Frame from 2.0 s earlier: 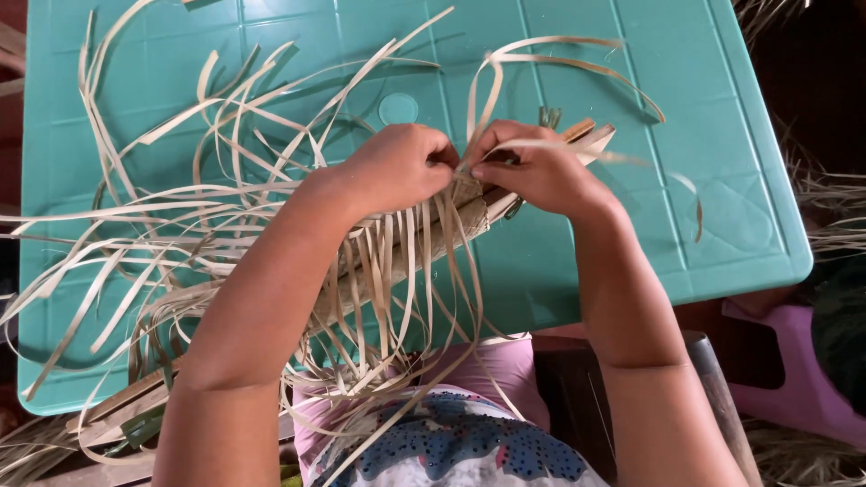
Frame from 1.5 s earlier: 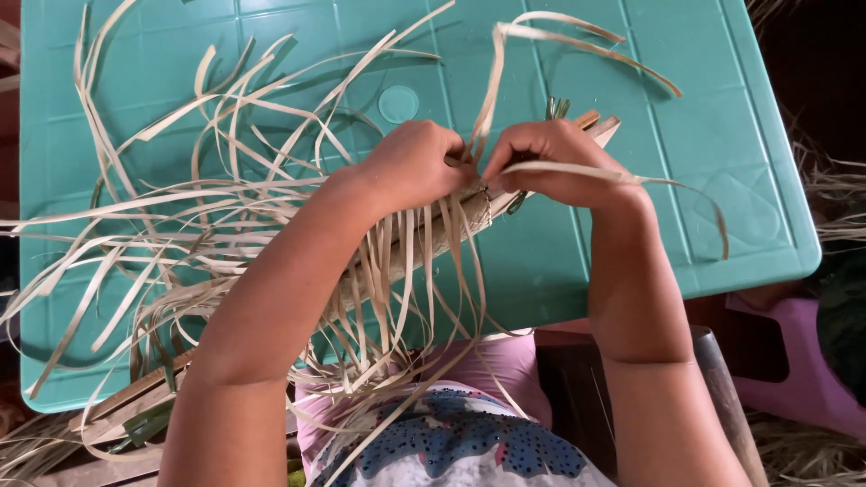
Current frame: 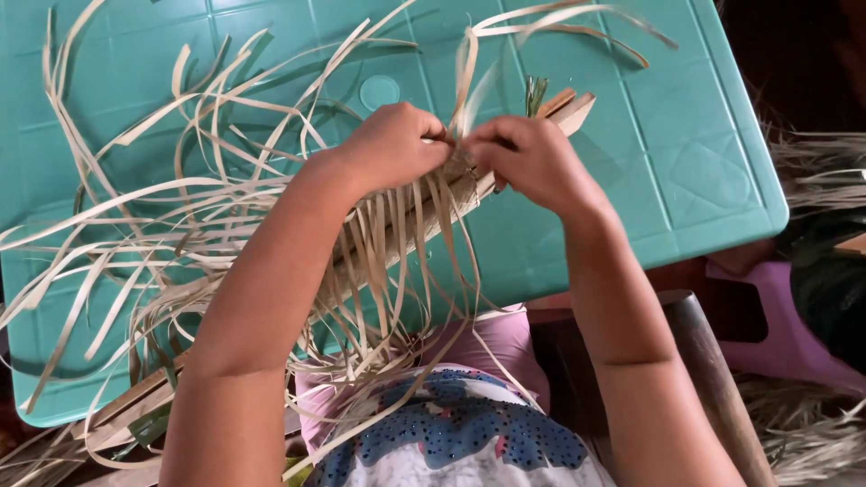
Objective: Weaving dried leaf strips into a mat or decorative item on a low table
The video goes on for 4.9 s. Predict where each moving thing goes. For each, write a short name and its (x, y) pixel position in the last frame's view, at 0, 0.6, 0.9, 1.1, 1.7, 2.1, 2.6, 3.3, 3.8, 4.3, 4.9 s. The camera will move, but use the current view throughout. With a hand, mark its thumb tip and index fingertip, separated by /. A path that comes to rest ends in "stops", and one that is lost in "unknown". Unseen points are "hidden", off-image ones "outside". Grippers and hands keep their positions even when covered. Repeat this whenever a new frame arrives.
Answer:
pale dried leaf strip: (521, 38) (505, 52) (565, 86) (613, 121) (685, 198) (685, 198) (685, 198) (685, 198) (612, 92) (613, 120) (614, 141)
curved dried leaf strip: (471, 38) (471, 38) (471, 38) (471, 38) (471, 38) (521, 61) (525, 101) (435, 96) (428, 36) hidden hidden
left hand: (444, 150)/(421, 171) (441, 144)/(411, 163) (443, 150)/(406, 156) (447, 156)/(410, 160) (434, 148)/(440, 160) (433, 146)/(434, 159) (435, 150)/(433, 165) (437, 153)/(428, 168) (447, 150)/(441, 161) (443, 157)/(437, 164) (450, 157)/(432, 167)
right hand: (473, 153)/(469, 152) (459, 147)/(471, 142) (449, 174)/(453, 169) (518, 162)/(512, 160) (482, 137)/(476, 129) (459, 156)/(461, 142) (440, 191)/(443, 179) (445, 193)/(474, 197) (474, 127)/(484, 139) unknown

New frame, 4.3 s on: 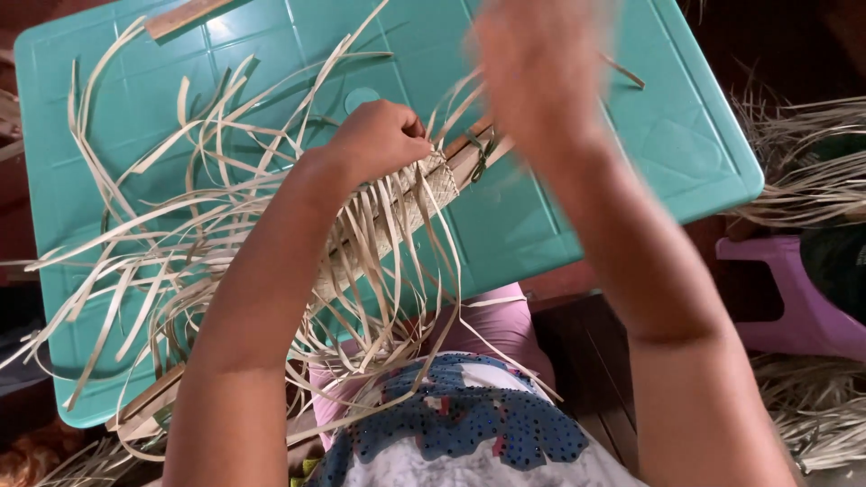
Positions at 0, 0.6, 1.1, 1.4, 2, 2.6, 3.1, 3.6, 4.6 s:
pale dried leaf strip: (542, 91) (559, 114) (559, 114) (464, 28) (427, 29) (417, 50) (425, 42) (432, 40) (444, 44)
dried leaf strip with brown tip: (456, 38) (456, 38) (456, 38) (488, 37) (410, 21) (404, 40) (428, 44) stops
left hand: (418, 149)/(413, 156) (425, 149)/(409, 159) (434, 149)/(426, 153) (435, 150)/(426, 153) (436, 141)/(405, 156) (428, 146)/(422, 150) (426, 144)/(421, 148) (426, 141)/(419, 137) (431, 131)/(416, 130)

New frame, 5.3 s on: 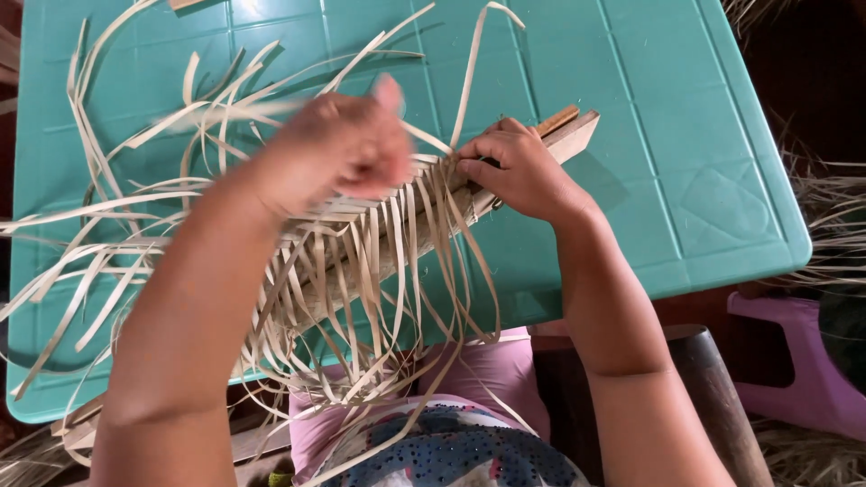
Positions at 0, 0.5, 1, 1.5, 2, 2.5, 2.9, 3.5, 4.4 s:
pale dried leaf strip: (271, 111) (270, 135) (275, 128) (304, 106) hidden hidden hidden hidden hidden
dried leaf strip with brown tip: (472, 65) (472, 65) (472, 65) (472, 65) (472, 65) (472, 65) (491, 63) (472, 53) (483, 61)
curved dried leaf strip: (484, 271) (484, 271) (484, 271) (484, 271) (484, 271) (484, 271) (484, 271) (484, 271) (504, 235)
left hand: (401, 105)/(406, 169) (436, 145)/(432, 153) (448, 158)/(449, 155) (448, 149)/(451, 167) (452, 147)/(442, 152) (443, 158)/(423, 168) (441, 157)/(426, 167) (449, 155)/(426, 170) (457, 158)/(436, 170)
right hand: (461, 163)/(460, 171) (461, 162)/(462, 165) (464, 166)/(466, 163) (474, 161)/(493, 172) (469, 162)/(470, 170) (469, 162)/(469, 170) (468, 160)/(470, 169) (457, 193)/(477, 153) (469, 165)/(472, 154)

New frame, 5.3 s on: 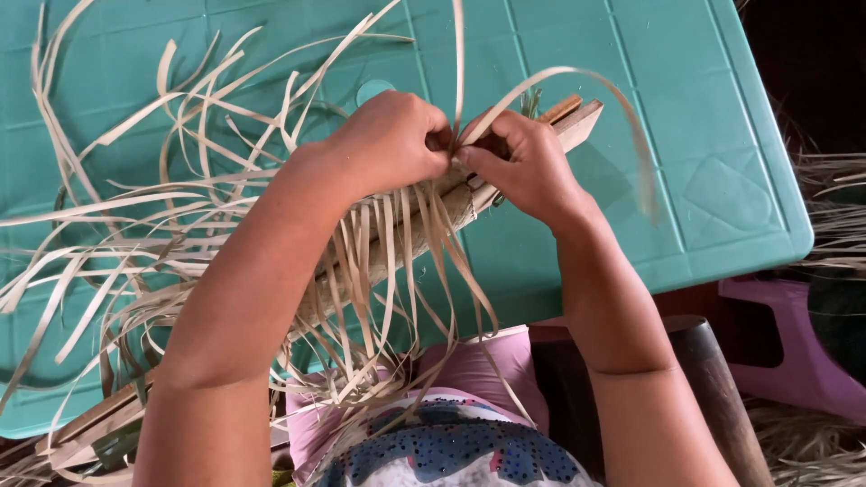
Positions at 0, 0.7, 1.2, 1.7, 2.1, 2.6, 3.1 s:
dried leaf strip with brown tip: (459, 57) (461, 60) (462, 55) (502, 57) (503, 56) (531, 65) (528, 59)
curved dried leaf strip: (568, 70) (557, 31) (526, 53) (542, 31) (538, 37) (538, 37) (492, 24)
left hand: (450, 160)/(429, 165) (448, 158)/(434, 166) (429, 152)/(439, 163) (440, 157)/(437, 165) (434, 156)/(441, 170) (435, 148)/(433, 168) (436, 160)/(438, 168)
right hand: (466, 154)/(461, 144) (464, 156)/(461, 140) (463, 162)/(459, 135) (463, 156)/(466, 155) (467, 143)/(456, 141) (467, 141)/(454, 133) (471, 117)/(462, 83)

